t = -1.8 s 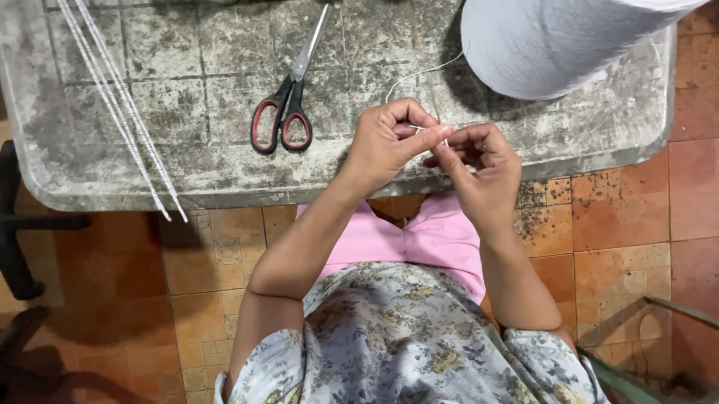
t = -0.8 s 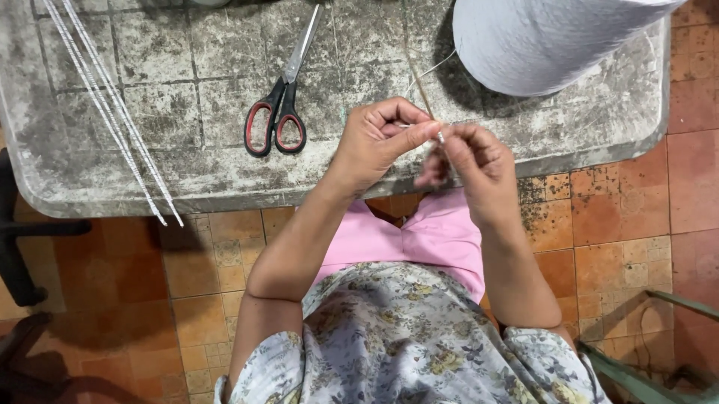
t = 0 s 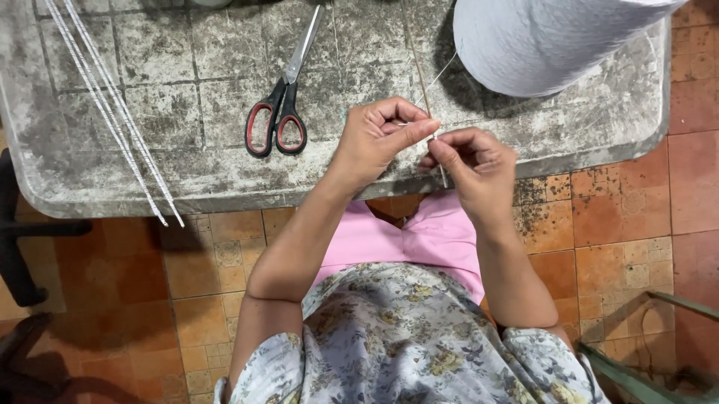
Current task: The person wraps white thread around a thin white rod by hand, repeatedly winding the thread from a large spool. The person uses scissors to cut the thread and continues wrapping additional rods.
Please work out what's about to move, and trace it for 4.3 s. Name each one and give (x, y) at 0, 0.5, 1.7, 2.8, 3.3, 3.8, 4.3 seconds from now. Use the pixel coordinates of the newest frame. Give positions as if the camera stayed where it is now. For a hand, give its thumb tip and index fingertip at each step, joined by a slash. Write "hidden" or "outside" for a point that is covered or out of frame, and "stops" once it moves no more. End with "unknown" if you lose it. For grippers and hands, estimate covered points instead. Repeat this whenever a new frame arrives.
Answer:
thin brown rod with thread-wrapped end: (422, 85) (433, 84) (427, 90) (407, 87) (421, 79) (423, 118) (423, 97)
white thread strand: (434, 81) (439, 77) (433, 81) (425, 76) (425, 70) (430, 93) (430, 53)
left hand: (438, 125)/(434, 117) (436, 120)/(430, 114) (433, 132)/(426, 129) (438, 131)/(424, 133) (442, 117)/(445, 125) (343, 13)/outside (372, 34)/(363, 6)
right hand: (426, 141)/(431, 141) (417, 139)/(430, 133) (419, 153)/(417, 155) (432, 146)/(430, 151) (448, 135)/(433, 148) (460, 165)/(461, 187) (497, 182)/(495, 197)

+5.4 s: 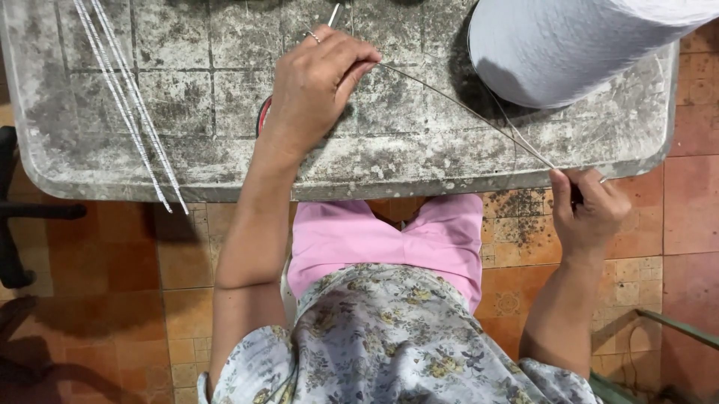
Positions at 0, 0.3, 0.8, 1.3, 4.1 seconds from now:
thin brown rod with thread-wrapped end: (472, 112) (525, 154) (431, 134) (419, 90) (452, 128)
white thread strand: (503, 114) (503, 115) (486, 117) (452, 68) (354, 130)
left hand: (372, 64)/(377, 55) (363, 49)/(367, 45) (338, 52)/(338, 51) (452, 148)/(473, 103) (495, 19)/(491, 25)
right hand: (552, 171)/(562, 186) (537, 173)/(540, 193) (468, 180)/(468, 199) (470, 165)/(466, 184) (505, 197)/(494, 214)

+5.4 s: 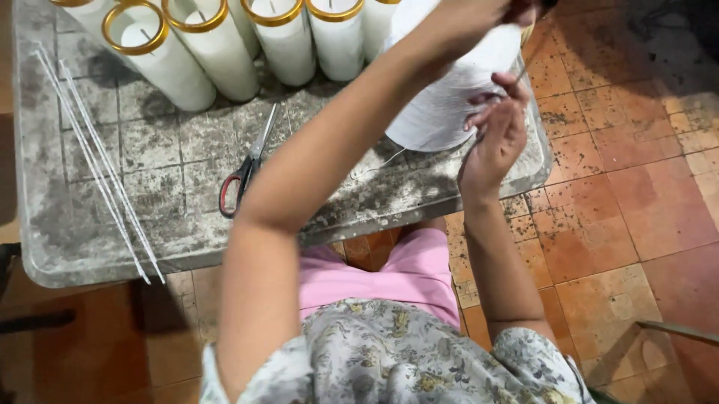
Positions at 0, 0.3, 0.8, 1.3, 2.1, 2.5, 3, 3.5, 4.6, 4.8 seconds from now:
thin brown rod with thread-wrapped end: (524, 70) (504, 62) (410, 113) (372, 134) (353, 139) (367, 141) (362, 139) (361, 141) (347, 140) (350, 140)
white thread strand: (388, 160) (345, 124) (289, 187) (298, 170) (299, 165) (300, 164) stops
left hand: outside/(486, 16) (206, 22)/(198, 3) (376, 136)/(393, 105) (379, 186)/(382, 176) (367, 172)/(366, 168) (376, 178)/(371, 177) (378, 178)/(375, 173) (373, 171)/(372, 165) (373, 175)/(368, 170) (368, 169)/(373, 159)
right hand: (507, 107)/(479, 105) (488, 115)/(459, 134) (424, 153)/(416, 167) (396, 180)/(393, 185) (367, 178)/(370, 178) (366, 188)/(374, 188) (370, 185)/(374, 184) (374, 184)/(378, 183) (380, 183)/(373, 192) (383, 183)/(376, 193)

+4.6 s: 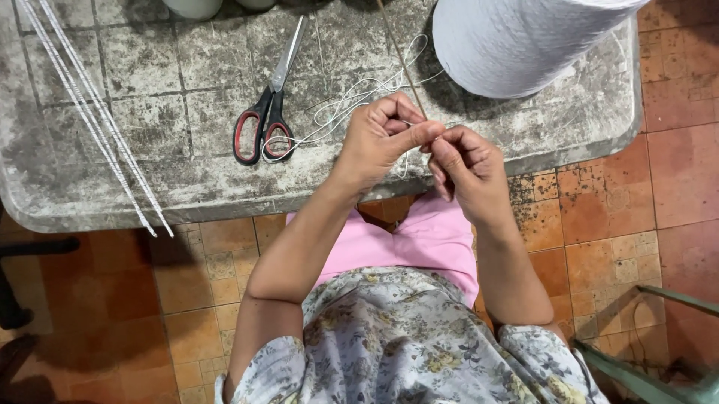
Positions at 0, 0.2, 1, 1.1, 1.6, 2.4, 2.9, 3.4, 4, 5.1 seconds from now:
thin brown rod with thread-wrapped end: (407, 74) (413, 76) (399, 75) (398, 75) (401, 77) (416, 83) (411, 79) (408, 75) (388, 87) (405, 76)
left hand: (442, 129)/(432, 120) (439, 120)/(445, 107) (431, 126)/(424, 127) (427, 125)/(418, 126) (435, 123)/(427, 121) (434, 127)/(436, 118) (434, 125)/(435, 119) (433, 119)/(434, 113) (431, 123)/(422, 119) (432, 119)/(443, 116)
right hand: (443, 139)/(431, 150) (447, 139)/(434, 152) (433, 145)/(429, 148) (432, 141)/(425, 146) (433, 141)/(432, 140) (444, 134)/(436, 147) (437, 139)/(434, 149) (446, 133)/(433, 154) (428, 139)/(431, 139) (449, 134)/(436, 151)

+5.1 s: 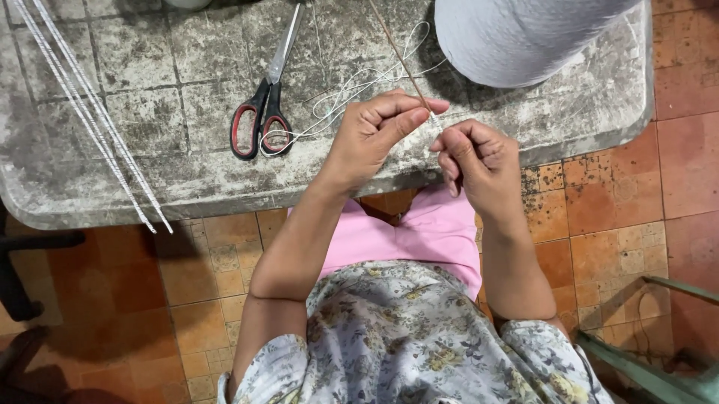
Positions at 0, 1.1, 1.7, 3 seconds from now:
thin brown rod with thread-wrapped end: (404, 67) (396, 67) (390, 70) (379, 67)
left hand: (432, 113)/(443, 110) (426, 105)/(431, 106) (423, 106)/(425, 107) (428, 118)/(417, 120)
right hand: (450, 128)/(437, 145) (442, 126)/(430, 143) (428, 129)/(438, 128) (432, 130)/(431, 135)

